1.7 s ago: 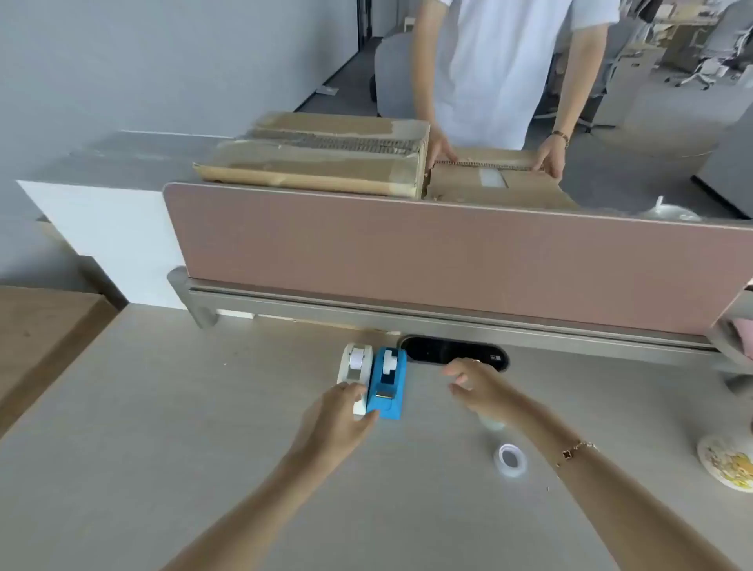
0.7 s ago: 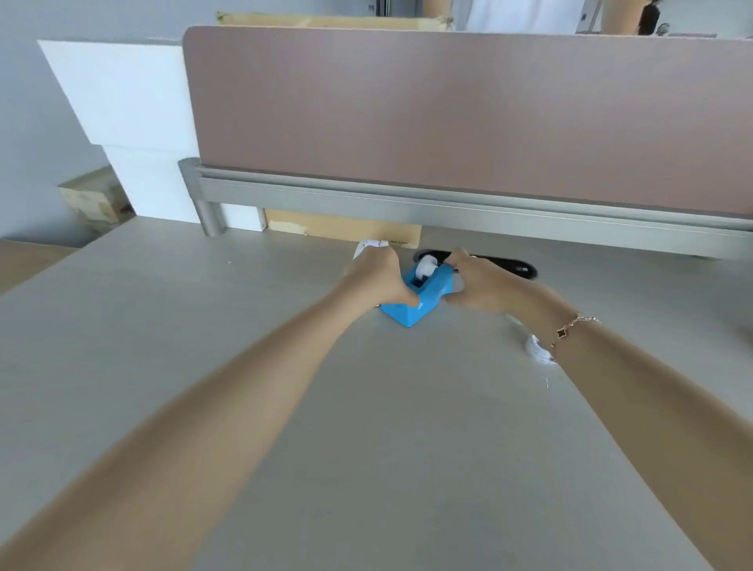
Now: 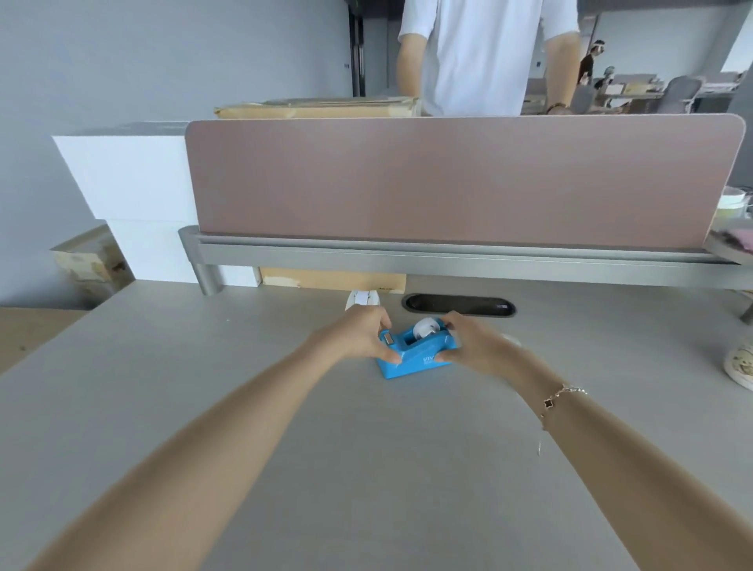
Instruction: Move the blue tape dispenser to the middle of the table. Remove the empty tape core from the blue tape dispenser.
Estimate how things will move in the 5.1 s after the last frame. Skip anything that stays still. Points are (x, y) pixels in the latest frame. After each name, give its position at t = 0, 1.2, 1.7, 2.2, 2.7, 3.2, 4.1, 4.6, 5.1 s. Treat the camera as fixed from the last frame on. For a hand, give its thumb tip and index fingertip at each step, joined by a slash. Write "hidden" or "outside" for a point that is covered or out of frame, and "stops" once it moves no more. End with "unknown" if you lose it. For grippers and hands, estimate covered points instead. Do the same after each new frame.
blue tape dispenser: (416, 352) (412, 417) (412, 426) (411, 430) (419, 430) stops
thin empty white tape core: (426, 327) (430, 390) (429, 399) (426, 402) (433, 390) (434, 388) (432, 375) (542, 349) (546, 350)
small white plastic spindle: hidden (430, 395) (430, 403) (429, 406) (436, 394) (434, 391) (427, 380) (402, 353) (417, 350)
left hand: (402, 357)/(390, 327) (389, 411)/(385, 380) (387, 418)/(383, 387) (389, 424)/(386, 391) (385, 400)/(380, 366) (424, 399)/(414, 376) (423, 392)/(421, 376) (407, 358)/(407, 347) (422, 354)/(420, 343)
right hand: (437, 354)/(439, 324) (443, 430)/(451, 392) (444, 440)/(451, 398) (434, 394)/(428, 393) (440, 379)/(437, 380) (440, 382)/(444, 385) (439, 373)/(446, 378) (559, 350)/(553, 354) (564, 350)/(558, 356)

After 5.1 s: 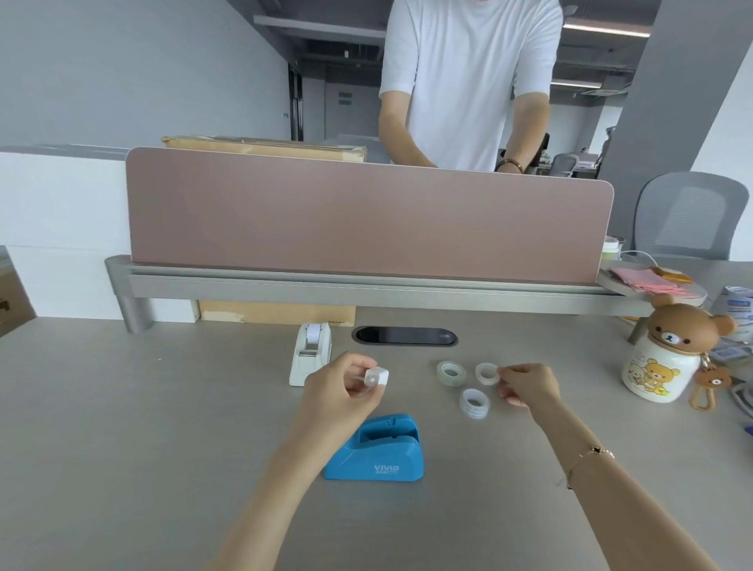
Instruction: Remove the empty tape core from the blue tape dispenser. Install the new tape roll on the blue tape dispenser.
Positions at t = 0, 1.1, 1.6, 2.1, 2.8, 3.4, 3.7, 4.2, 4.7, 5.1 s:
yellowish clear tape roll: (451, 373) (432, 357) (426, 396) (424, 396) (427, 400) (425, 391) (426, 391) (427, 395) (423, 383) (422, 392)
small white plastic spindle: (375, 377) (386, 376) (416, 395) (414, 396) (416, 400) (415, 395) (417, 396) (419, 399) (413, 387) (420, 393)
left hand: (380, 380)/(378, 370) (385, 382)/(387, 365) (416, 404)/(416, 382) (417, 407)/(419, 388) (419, 411)/(415, 389) (415, 411)/(415, 389) (419, 411)/(419, 387) (426, 415)/(428, 388) (407, 392)/(413, 375) (433, 396)/(435, 387)
right hand: (501, 373)/(497, 379) (425, 359)/(426, 355) (433, 392)/(411, 394) (426, 391)/(414, 384) (428, 402)/(419, 386) (426, 408)/(419, 382) (427, 407)/(422, 382) (425, 410)/(420, 386) (416, 404)/(424, 368) (410, 411)/(427, 381)

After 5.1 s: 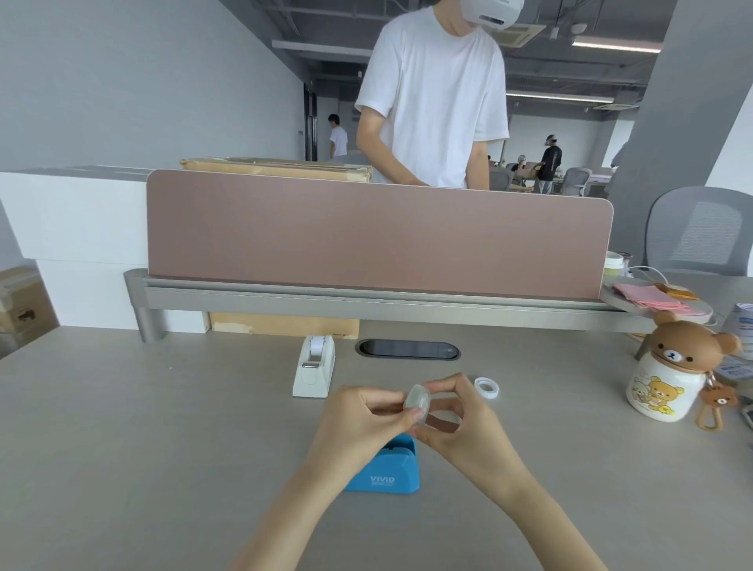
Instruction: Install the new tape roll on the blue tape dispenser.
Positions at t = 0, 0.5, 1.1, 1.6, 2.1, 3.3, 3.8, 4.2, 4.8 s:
yellowish clear tape roll: (416, 404) (414, 406) (411, 377) (423, 390) (426, 393) (421, 405) (426, 407) (403, 427) (392, 434)
small white plastic spindle: (415, 405) (413, 407) (415, 379) (423, 395) hidden (420, 410) (426, 411) (403, 430) (392, 439)
left hand: (427, 408)/(429, 399) (421, 413)/(418, 397) (407, 385)/(412, 367) (410, 390)/(415, 375) (406, 391)/(417, 377) (372, 388)/(372, 379) (350, 386)/(348, 381) (326, 413)/(321, 394) (308, 433)/(318, 428)
right hand: (405, 423)/(422, 394) (404, 428)/(419, 398) (428, 402)/(430, 373) (428, 398)/(430, 388) (426, 406)/(430, 386) (413, 410)/(417, 398) (422, 411)/(421, 399) (399, 431)/(404, 407) (388, 439)/(390, 430)

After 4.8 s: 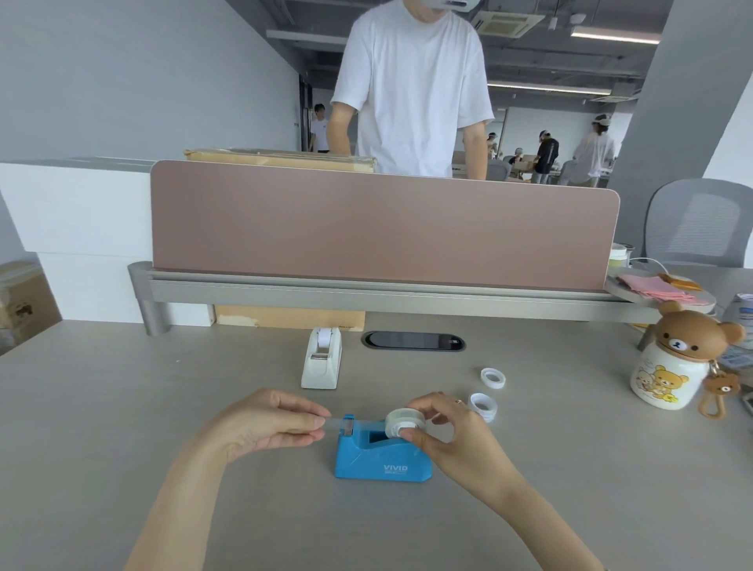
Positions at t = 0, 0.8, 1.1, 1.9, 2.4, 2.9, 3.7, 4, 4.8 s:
blue tape dispenser: (382, 454) (379, 453) (386, 450) (401, 435) (402, 435) (404, 428) (402, 423) (400, 420) (382, 371)
yellowish clear tape roll: (405, 424) (398, 429) (403, 423) (418, 407) (420, 407) (418, 398) (411, 392) (406, 388) (386, 347)
small white plastic spindle: (405, 429) (400, 434) (407, 427) (422, 410) (422, 411) hidden hidden hidden hidden
left hand: (321, 423)/(331, 418) (315, 427)/(324, 422) (328, 426)/(336, 422) (346, 433)/(347, 432) (363, 444)/(358, 449) (381, 447)/(376, 421) (406, 469)/(398, 389) (398, 465)/(393, 389) (375, 410)/(383, 373)
right hand: (401, 428)/(403, 419) (399, 451)/(398, 415) (410, 443)/(406, 413) (429, 424)/(419, 397) (429, 423)/(421, 396) (432, 425)/(435, 385) (431, 421)/(422, 378) (402, 427)/(411, 388) (389, 383)/(385, 376)

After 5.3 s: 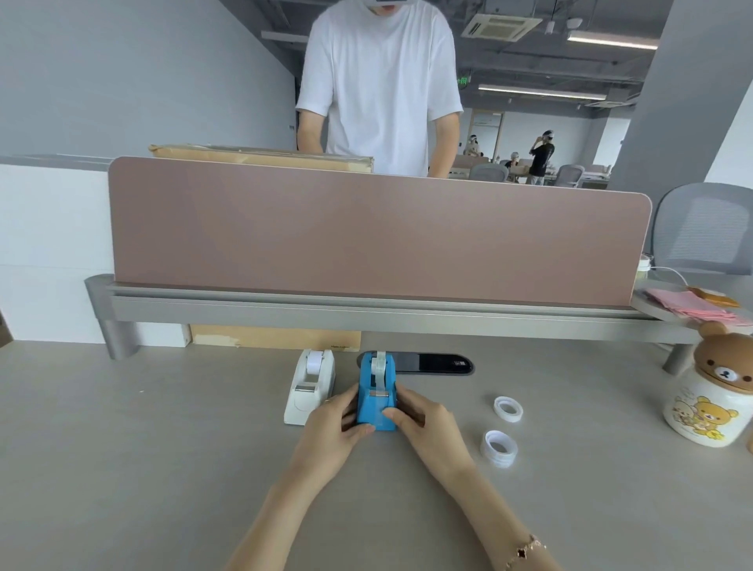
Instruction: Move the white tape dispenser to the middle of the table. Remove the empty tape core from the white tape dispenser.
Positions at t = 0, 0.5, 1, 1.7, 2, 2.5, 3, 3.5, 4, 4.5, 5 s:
white tape dispenser: (309, 386) (319, 381) (311, 400) (365, 517) (384, 522) (387, 526) (385, 528) (387, 535) (395, 544) stops
wide empty white tape core: (314, 363) (315, 372) (315, 383) (381, 495) (403, 499) (407, 506) (403, 505) (411, 514) (437, 475) (429, 464) (432, 475)
small white plastic spindle: hidden hidden hidden hidden hidden hidden hidden (410, 505) (427, 461) (415, 449) (416, 459)
left hand: (372, 426)/(373, 384) (342, 395)/(321, 355) (322, 430)/(301, 410) (337, 553)/(347, 493) (353, 553)/(366, 492) (356, 549)/(357, 498) (354, 538)/(357, 489) (355, 524)/(353, 465) (421, 472)/(418, 447) (428, 464)/(414, 437) (418, 469)/(411, 444)
right hand: (390, 410)/(382, 388) (389, 414)/(386, 390) (390, 437)/(393, 409) (402, 524)/(402, 491) (422, 537)/(429, 503) (425, 547)/(436, 508) (413, 493)/(409, 466) (412, 490)/(410, 492) (433, 443)/(435, 447) (428, 436)/(430, 439) (424, 442)/(431, 443)

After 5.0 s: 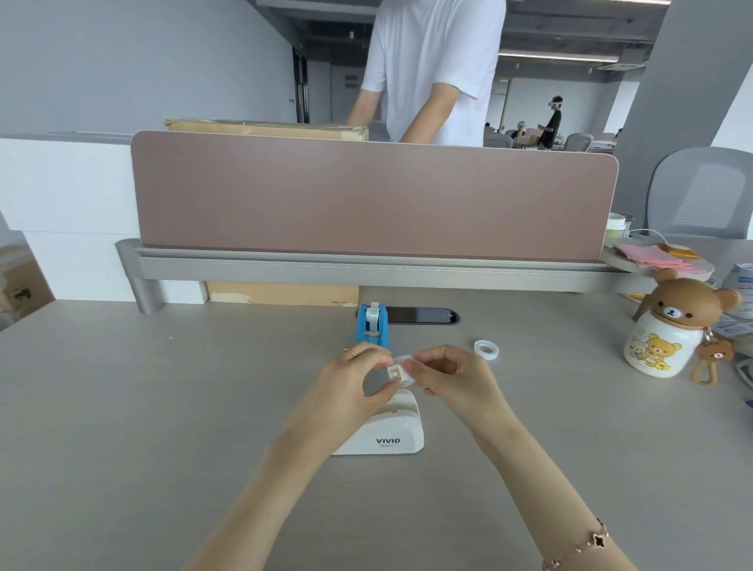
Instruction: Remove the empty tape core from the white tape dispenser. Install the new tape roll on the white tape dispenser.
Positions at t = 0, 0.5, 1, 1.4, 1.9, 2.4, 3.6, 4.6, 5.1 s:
wide empty white tape core: (404, 370) (430, 357) (457, 351) stops
whitish clear tape roll: (473, 378) (473, 378) (473, 378) (473, 378) (476, 373) (462, 379) (429, 391) (442, 390) (431, 396)
small white plastic spindle: (398, 373) (384, 364) (358, 353) (358, 356) (359, 364) (399, 368) (419, 387) (438, 393) (432, 400)
left hand: (399, 380)/(394, 363) (381, 378)/(376, 366) (357, 366)/(354, 356) (358, 366)/(359, 358) (360, 370)/(361, 367) (395, 381)/(398, 369) (420, 402)/(425, 382) (418, 398)/(419, 354) (430, 402)/(429, 374)
right hand: (404, 360)/(411, 362) (436, 350)/(439, 346) (473, 349)/(469, 355) (465, 352)/(459, 354) (468, 373)/(466, 363) (462, 370)/(456, 363) (439, 394)/(426, 376) (452, 377)/(434, 383) (446, 376)/(422, 394)

